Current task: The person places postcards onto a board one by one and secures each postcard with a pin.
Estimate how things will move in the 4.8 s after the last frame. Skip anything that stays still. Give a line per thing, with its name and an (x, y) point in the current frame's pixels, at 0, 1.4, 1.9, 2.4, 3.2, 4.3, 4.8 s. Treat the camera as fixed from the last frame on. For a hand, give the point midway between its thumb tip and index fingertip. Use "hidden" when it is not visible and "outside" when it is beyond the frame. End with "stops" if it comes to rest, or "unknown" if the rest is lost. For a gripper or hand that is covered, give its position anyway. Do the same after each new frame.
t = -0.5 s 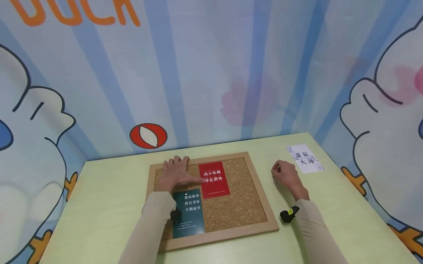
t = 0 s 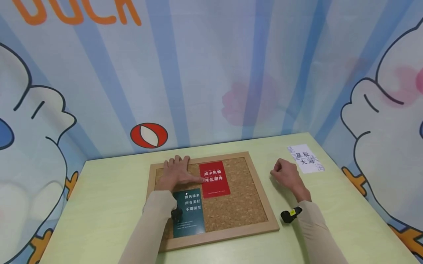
small metal pin: (271, 172) (214, 167) (212, 163) stops
right hand: (269, 168) (212, 164) (210, 162) stops

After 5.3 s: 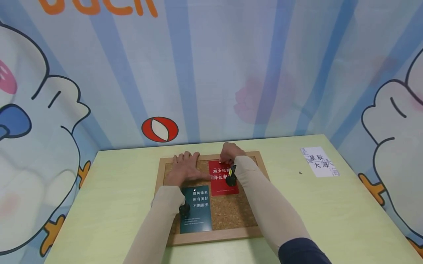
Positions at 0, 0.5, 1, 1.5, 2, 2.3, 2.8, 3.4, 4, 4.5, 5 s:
white postcard with dark Chinese characters: (320, 161) (320, 161) (320, 161) (320, 161) (320, 161) (320, 161) (320, 164) (322, 167) (328, 167) (321, 164) (296, 161)
right hand: (221, 159) (221, 158) (221, 159) (244, 152) (283, 154) (303, 161) (317, 165) (318, 167) (318, 162) (311, 158) (287, 154)

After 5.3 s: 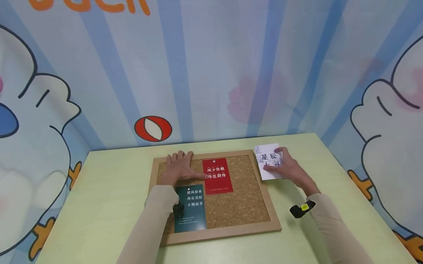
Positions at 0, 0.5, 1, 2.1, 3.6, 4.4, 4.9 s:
white postcard with dark Chinese characters: (270, 161) (252, 169) (246, 178) (246, 193) (249, 200) stops
right hand: (264, 156) (249, 164) (244, 171) (241, 188) (247, 194) stops

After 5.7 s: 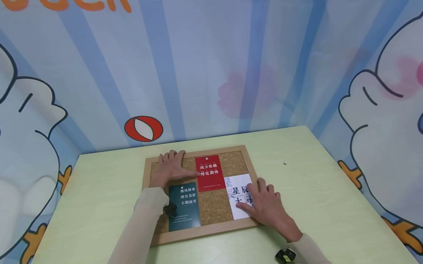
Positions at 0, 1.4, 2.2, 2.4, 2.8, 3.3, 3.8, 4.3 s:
left hand: (192, 160) (230, 193) (232, 213) stops
right hand: (240, 192) (240, 191) (245, 186) (252, 178) (272, 163) (279, 161) stops

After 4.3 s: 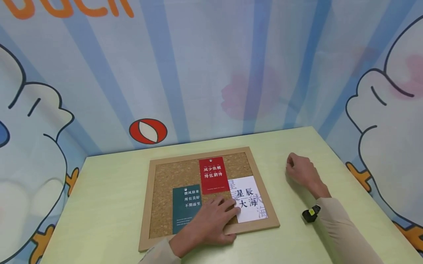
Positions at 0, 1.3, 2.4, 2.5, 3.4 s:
small metal pin: (288, 164) (241, 181) stops
right hand: (282, 162) (238, 178) stops

